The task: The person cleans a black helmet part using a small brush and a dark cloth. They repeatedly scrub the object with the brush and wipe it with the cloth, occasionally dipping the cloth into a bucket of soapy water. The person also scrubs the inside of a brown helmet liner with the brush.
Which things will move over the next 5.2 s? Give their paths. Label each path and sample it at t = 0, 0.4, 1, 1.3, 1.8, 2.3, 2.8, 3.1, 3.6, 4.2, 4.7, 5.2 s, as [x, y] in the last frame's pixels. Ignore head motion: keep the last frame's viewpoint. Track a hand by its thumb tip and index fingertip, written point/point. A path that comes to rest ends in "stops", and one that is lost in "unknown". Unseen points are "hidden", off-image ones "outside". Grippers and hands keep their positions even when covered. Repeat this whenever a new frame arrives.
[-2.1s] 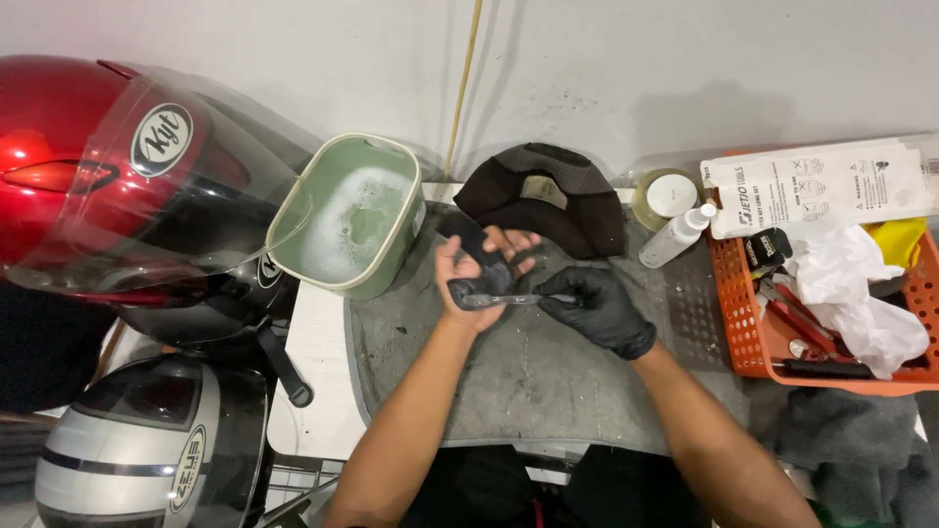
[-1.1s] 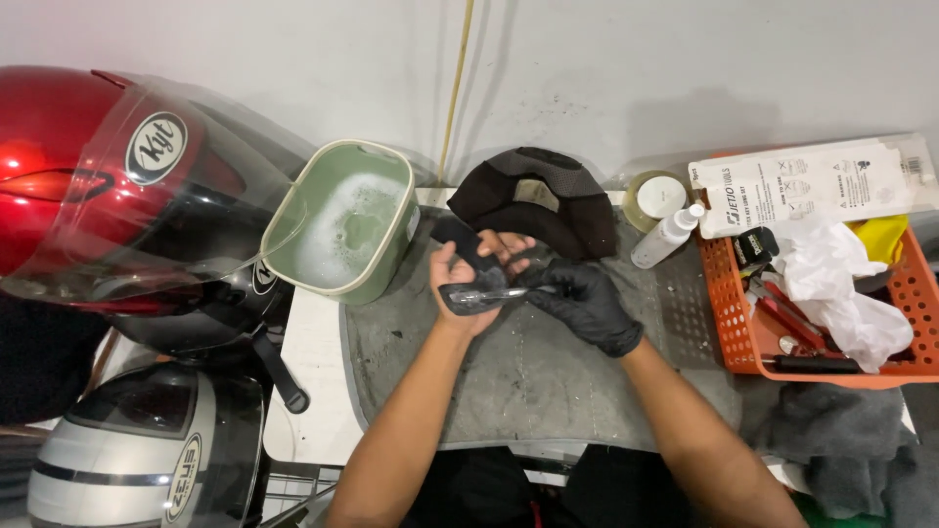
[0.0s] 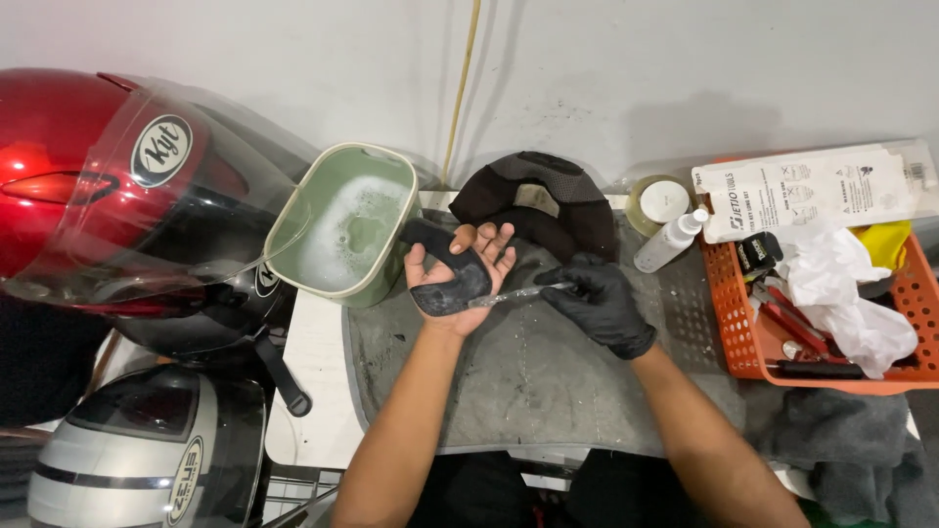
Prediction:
small black helmet cheek pad: [462, 276] [463, 278] [476, 276] [489, 277] [492, 281] [490, 278] [473, 277] [472, 278] [477, 278] [463, 277] stops
clear-handled toothbrush: [519, 293] [530, 271] [511, 287] [504, 293] [510, 297] [519, 315] [535, 278] [527, 296] [523, 298] [526, 291] [524, 294] [525, 277]
left hand: [415, 248]/[453, 256] [415, 247]/[452, 255] [435, 251]/[472, 261] [459, 255]/[492, 268] [470, 253]/[497, 268] [463, 251]/[489, 265] [430, 249]/[470, 260] [430, 251]/[468, 261] [440, 251]/[472, 261] [420, 249]/[456, 260] [413, 250]/[448, 260] [423, 255]/[455, 266]
right hand: [538, 292]/[540, 277] [548, 280]/[556, 265] [530, 289]/[536, 274] [518, 295]/[519, 282] [525, 295]/[525, 280] [528, 313]/[532, 295] [553, 282]/[563, 272] [545, 292]/[552, 279] [541, 294]/[546, 283] [545, 293]/[549, 280] [544, 292]/[548, 280] [549, 285]/[553, 274]

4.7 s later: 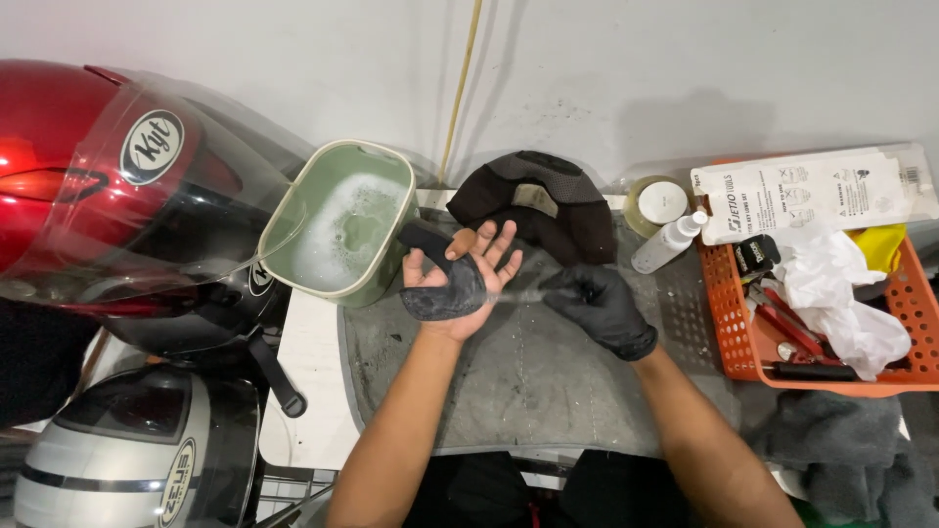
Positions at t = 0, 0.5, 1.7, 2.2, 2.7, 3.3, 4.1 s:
small black helmet cheek pad: [456, 280] [460, 284] [503, 277] [482, 276] [481, 280] [489, 288] [476, 288]
clear-handled toothbrush: [522, 296] [523, 279] hidden [526, 218] [538, 279] [539, 261] [539, 286]
left hand: [412, 252]/[447, 262] [422, 258]/[455, 268] [492, 246]/[490, 235] [464, 231]/[524, 239] [470, 245]/[502, 233] [480, 229]/[522, 273] [480, 241]/[522, 238]
right hand: [543, 295]/[547, 282] [548, 287]/[552, 276] [383, 183]/[394, 184] [568, 217]/[566, 232] [562, 278]/[565, 267] [568, 267]/[574, 255] [562, 284]/[574, 287]

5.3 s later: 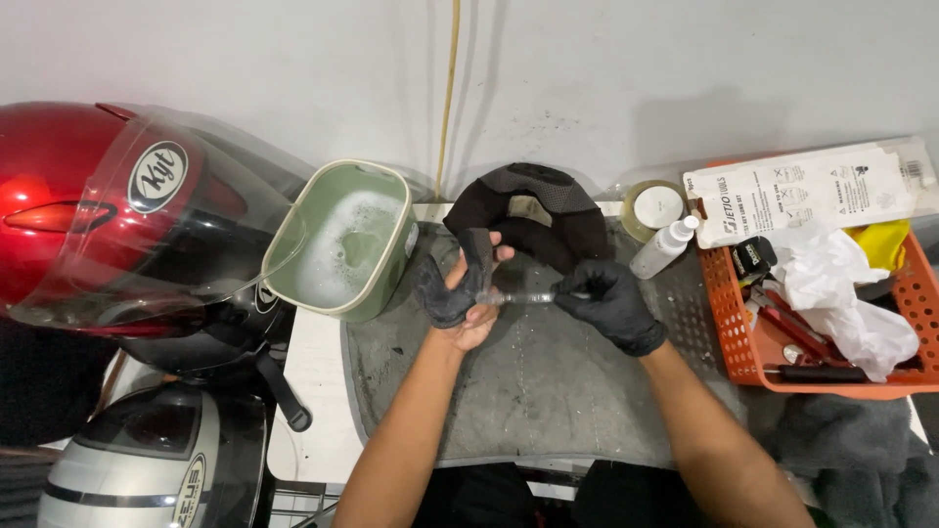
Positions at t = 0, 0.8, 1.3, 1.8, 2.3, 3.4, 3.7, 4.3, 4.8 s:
small black helmet cheek pad: [459, 292] [465, 293] [467, 291] [466, 294] [470, 297] [468, 296] [472, 297] [485, 286] [486, 283]
clear-handled toothbrush: [528, 298] [543, 260] [544, 257] [546, 266] [540, 284] [535, 288] [544, 259] [541, 269] [543, 257]
left hand: [465, 253]/[497, 236] [472, 260]/[505, 238] [469, 255]/[503, 232] [473, 258]/[514, 240] [479, 259]/[520, 246] [475, 257]/[516, 244] [478, 257]/[518, 243] [484, 258]/[495, 240] [477, 252]/[490, 230]
right hand: [552, 296]/[563, 286] [570, 270]/[576, 263] [576, 266]/[581, 257] [569, 275]/[581, 268] [572, 285]/[580, 278] [565, 287]/[573, 276] [574, 267]/[581, 261] [574, 276]/[581, 268] [569, 266]/[579, 257]

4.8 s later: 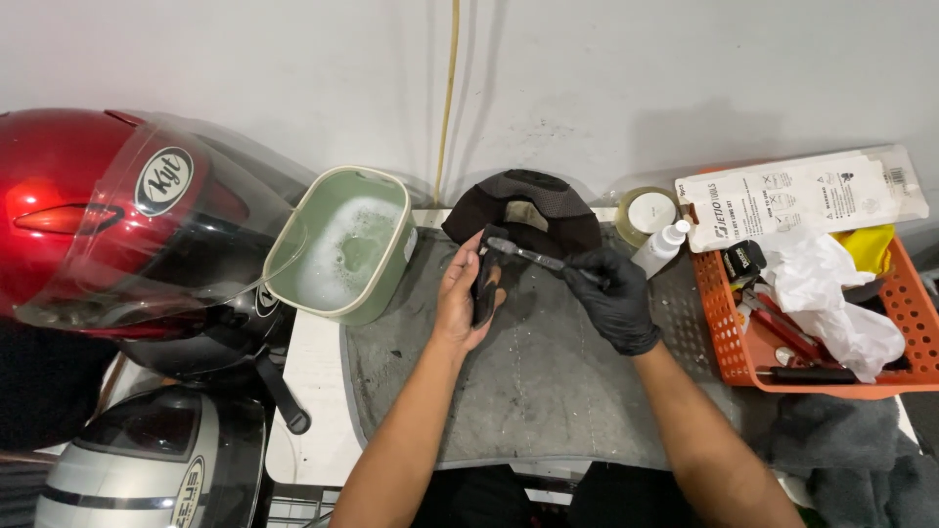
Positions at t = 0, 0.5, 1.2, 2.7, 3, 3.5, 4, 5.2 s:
clear-handled toothbrush: [540, 258] [532, 265] [542, 261] [414, 213] [534, 232] [553, 256] [542, 273] [548, 267]
left hand: [475, 252]/[488, 232] [476, 251]/[491, 232] [476, 258]/[493, 244] [495, 261]/[506, 246] [505, 282]/[518, 256] [501, 281]/[508, 256] stops
right hand: [565, 267]/[575, 258] [564, 277]/[572, 270] [571, 270]/[578, 264] [433, 202]/[440, 206] [563, 236]/[555, 235] [573, 265]/[574, 249] [569, 276]/[565, 260] [573, 274]/[570, 261]

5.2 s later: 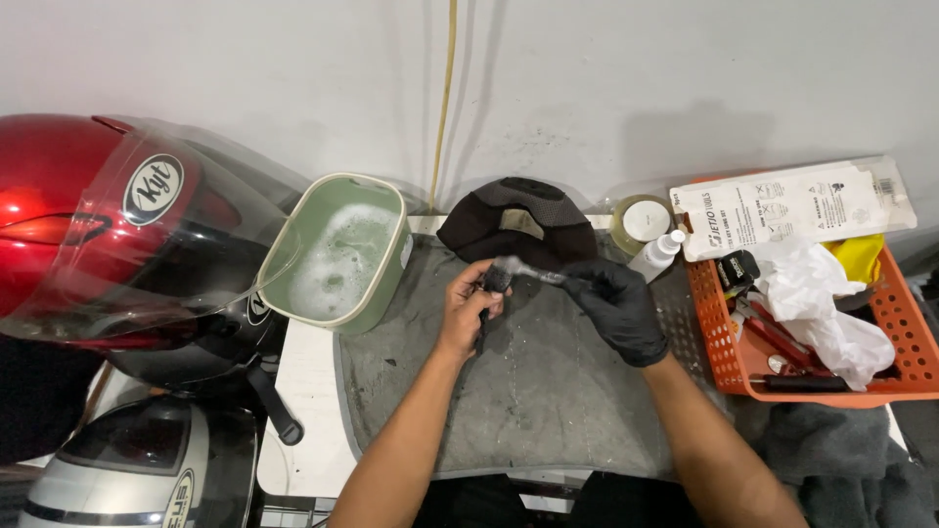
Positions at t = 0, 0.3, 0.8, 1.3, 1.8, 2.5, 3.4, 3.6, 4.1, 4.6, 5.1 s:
clear-handled toothbrush: [543, 274] [537, 285] [535, 291] [530, 294] [536, 278] [541, 275] [530, 282] [531, 279] [535, 276] [539, 282] [530, 297]
left hand: [499, 294]/[504, 266] [497, 293]/[506, 264] [499, 294]/[506, 265] [501, 301]/[507, 270] [496, 296]/[500, 268] [495, 295]/[500, 266] [477, 279]/[500, 265] [479, 279]/[501, 267] [481, 279]/[500, 265] [476, 272]/[511, 267] [477, 267]/[517, 268]
right hand: [567, 281]/[564, 268] [562, 287]/[561, 274] [558, 289]/[556, 277] [567, 285]/[560, 298] [559, 280]/[555, 272] [561, 283]/[564, 269] [554, 287]/[556, 277] [556, 281]/[562, 283] [564, 286]/[562, 273] [564, 290]/[565, 277] [556, 295]/[557, 289]

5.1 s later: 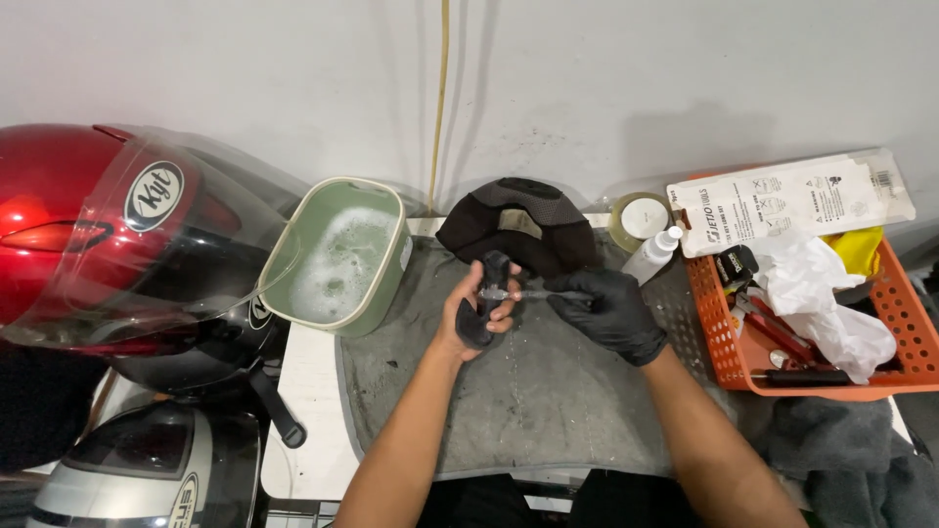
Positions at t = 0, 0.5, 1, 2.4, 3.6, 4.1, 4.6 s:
small black helmet cheek pad: [483, 305] [486, 309] [482, 314] [473, 322] [474, 322] [482, 312] [515, 310]
clear-handled toothbrush: [530, 295] [536, 296] [547, 285] [539, 300] [536, 303] [558, 264] hidden
left hand: [478, 266]/[517, 267] [481, 262]/[526, 265] [486, 268]/[533, 268] [484, 284]/[526, 270] [486, 286]/[527, 269] [485, 268]/[528, 260] [512, 279]/[518, 275]
right hand: [556, 291]/[557, 286] [560, 294]/[563, 282] [567, 288]/[571, 272] [561, 298]/[564, 288] [561, 301]/[564, 291] [572, 274]/[574, 261] [349, 250]/[372, 253]

